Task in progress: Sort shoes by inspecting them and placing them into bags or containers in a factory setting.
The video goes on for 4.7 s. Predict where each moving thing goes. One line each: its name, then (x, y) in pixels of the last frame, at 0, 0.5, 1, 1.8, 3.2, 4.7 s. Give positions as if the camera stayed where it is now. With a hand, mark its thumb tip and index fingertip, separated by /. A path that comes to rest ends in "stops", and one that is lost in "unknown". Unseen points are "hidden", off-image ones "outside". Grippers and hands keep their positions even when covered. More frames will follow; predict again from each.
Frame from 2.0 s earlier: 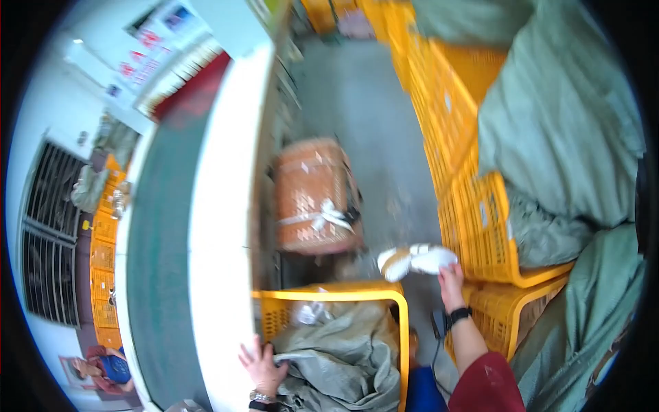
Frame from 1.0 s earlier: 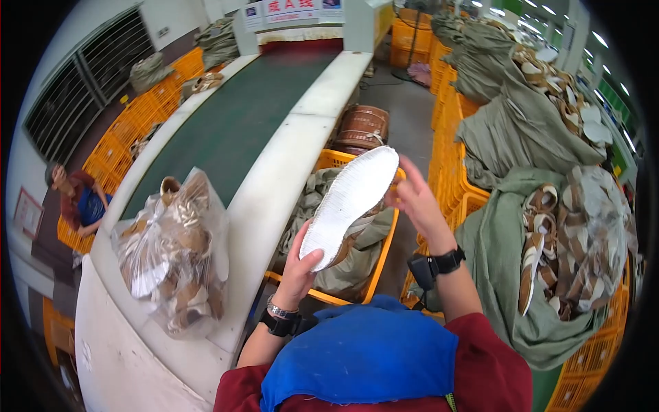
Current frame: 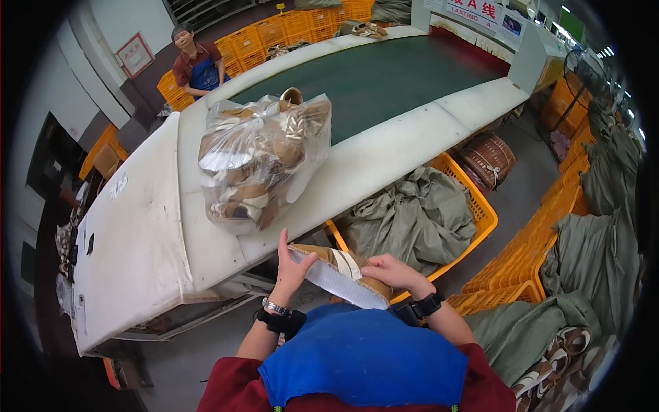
brown and white sneaker upper: (340, 276) (348, 263) (340, 187) (275, 173) (277, 206) (300, 195)
left hand: (315, 255)/(289, 232) (307, 216)/(305, 226) (256, 199)/(245, 166) (263, 203)/(268, 169) (274, 173)/(274, 159) (296, 206)/(298, 188)
right hand: (362, 272)/(361, 277) (383, 262)/(368, 259) (355, 207)/(354, 198) (285, 199)/(273, 174) (296, 180)/(301, 173) (312, 205)/(312, 193)

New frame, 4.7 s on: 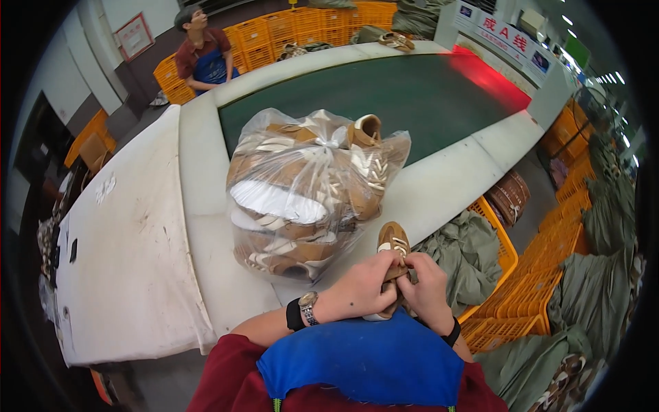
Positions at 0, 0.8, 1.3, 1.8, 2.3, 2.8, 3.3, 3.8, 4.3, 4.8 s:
brown and white sneaker upper: (390, 266) (416, 281) (442, 308) (430, 287) (427, 295) (447, 283) (432, 263) (407, 271) (427, 282) (437, 280)
left hand: (390, 281)/(393, 260) (407, 285)/(412, 273) (423, 278)/(422, 265) (417, 279)/(427, 270) (415, 273)/(424, 262) (424, 276)/(436, 260) (402, 262)/(411, 245) (391, 257)/(403, 255) (416, 273)/(422, 262) (423, 277)/(431, 275)
right hand: (400, 275)/(405, 263) (411, 294)/(414, 289) (426, 314)/(429, 315) (412, 281)/(423, 278) (397, 294)/(405, 299) (433, 290)/(443, 287) (404, 298)/(416, 301) (413, 275)/(417, 261) (428, 282)/(437, 277) (439, 290)/(454, 281)

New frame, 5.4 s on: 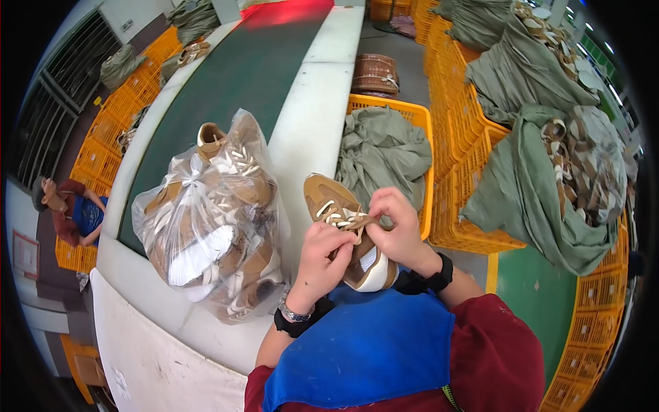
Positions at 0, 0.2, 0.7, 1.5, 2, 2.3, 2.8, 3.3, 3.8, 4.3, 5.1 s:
brown and white sneaker upper: (348, 231) (354, 241) (402, 218) (462, 187) (437, 190) (433, 187) (411, 187) (434, 188) (423, 197) (429, 193) (407, 192)
brown and white sneaker upper: (562, 187) (562, 187) (562, 187) (588, 181) (582, 192) (591, 188) (591, 188) (591, 188) (591, 188) (561, 165) (560, 172)
brown and white sneaker upper: (569, 157) (569, 157) (569, 157) (569, 157) (569, 157) (565, 155) (555, 125) (568, 145) (578, 181) stops
left hand: (351, 246)/(354, 240) (355, 260)/(358, 256) (385, 202)/(382, 189) (454, 169)/(457, 164) (428, 177)/(430, 174) (424, 178)/(425, 174) (402, 175)/(404, 171) (426, 181)/(427, 176) (414, 188)/(415, 184) (422, 187)/(423, 184) (399, 188)/(399, 184)
right hand: (370, 220)/(371, 213) (375, 225)/(379, 216) (551, 186)/(555, 178) (594, 215)/(590, 208) (577, 221)/(582, 214) (553, 154)/(556, 149) (532, 151)/(534, 148) (556, 164)/(561, 168) (566, 198)/(572, 187) (547, 183)/(547, 181) (555, 132)/(559, 119)

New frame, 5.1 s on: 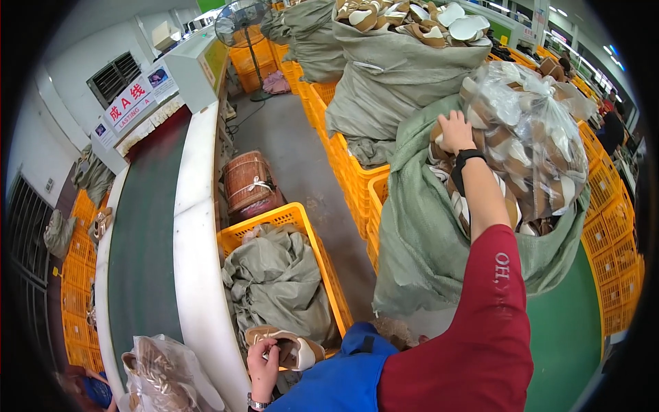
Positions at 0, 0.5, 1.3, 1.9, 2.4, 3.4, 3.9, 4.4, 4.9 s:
brown and white sneaker upper: (285, 348) (305, 321) (284, 347) (299, 340) (307, 350) (306, 355) (302, 354) (260, 400) (239, 381)
clear plastic bag of shoes: (167, 378) (167, 378) (167, 378) (167, 378) (167, 378) (167, 378) (167, 378) (167, 378) (176, 399)
brown and white sneaker upper: (443, 142) (437, 152) (308, 332) (401, 228) (470, 201) (434, 173) (434, 173) hidden hidden
brown and white sneaker upper: hidden hidden (152, 379) (152, 379) (152, 379) (152, 379) (152, 379) (152, 379) (156, 366)
left hand: (275, 349)/(274, 345) (301, 325)/(301, 318) (273, 304)/(281, 296) (283, 322)/(286, 334) (294, 333)/(295, 344) (290, 339)/(293, 348) (299, 360)/(300, 356) (257, 402)/(251, 401) (142, 388)/(137, 384)
right hand: (448, 135)/(444, 116) (478, 185)/(451, 187) (370, 336)/(354, 328) (446, 251)/(439, 228) (477, 217)/(490, 192) (441, 200)/(448, 185) (320, 358)/(297, 334) (263, 383)/(245, 387) (230, 380)/(224, 372)

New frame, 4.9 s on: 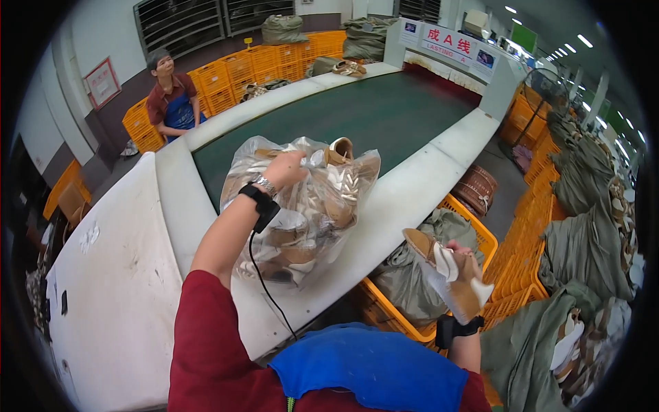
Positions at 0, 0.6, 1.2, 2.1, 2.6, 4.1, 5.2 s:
brown and white sneaker upper: (449, 274) (453, 270) (440, 191) (425, 156) (379, 152) (216, 312) (224, 323)
clear plastic bag of shoes: (299, 209) (286, 212) (326, 226) (308, 203) (292, 220) (312, 201) (289, 194)
brown and white sneaker upper: (341, 180) (344, 206) (355, 243) (347, 238) (347, 238) (378, 180) (296, 279)
left hand: (304, 169)/(302, 162) (302, 171)/(305, 173) (327, 242)/(319, 221) (262, 333)/(274, 317) (251, 367)/(264, 342) (202, 268)/(222, 252) (215, 324)/(229, 321)
right hand: (448, 266)/(449, 259) (468, 259)/(468, 255) (448, 176)/(444, 170) (432, 173)/(427, 163) (410, 130)/(399, 119) (392, 160)/(374, 169) (305, 282)/(304, 264)

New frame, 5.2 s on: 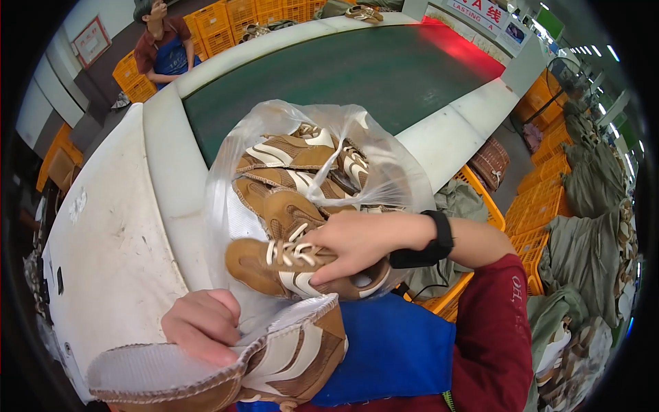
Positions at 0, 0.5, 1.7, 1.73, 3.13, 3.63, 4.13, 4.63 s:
brown and white sneaker upper: (227, 366) (232, 369) (265, 349) (266, 350) (241, 362) (235, 355) (225, 359) (228, 229)
clear plastic bag of shoes: (317, 201) (322, 203) (330, 200) (330, 200) (322, 188) (314, 184) (294, 189) (319, 166)
brown and white sneaker upper: (304, 268) (256, 231) (287, 228) (287, 228) (287, 228) (287, 228) (287, 228) hidden
brown and white sneaker upper: (286, 153) (286, 153) (286, 153) (286, 153) (295, 152) (318, 129) (339, 134) (326, 156)
left hand: (217, 368)/(232, 362) (217, 379)/(231, 376) (213, 360)/(220, 367) (211, 360)/(218, 367) (221, 374)/(239, 372) (222, 363)/(240, 358) (225, 361)/(255, 351) (182, 276)/(187, 226)
right hand: (318, 281)/(315, 253) (263, 238)/(265, 224) (434, 226)/(415, 186) (433, 215)/(418, 177) (317, 157)/(306, 135) (366, 119)/(354, 121) (396, 112)/(381, 113) (343, 177)/(329, 153)

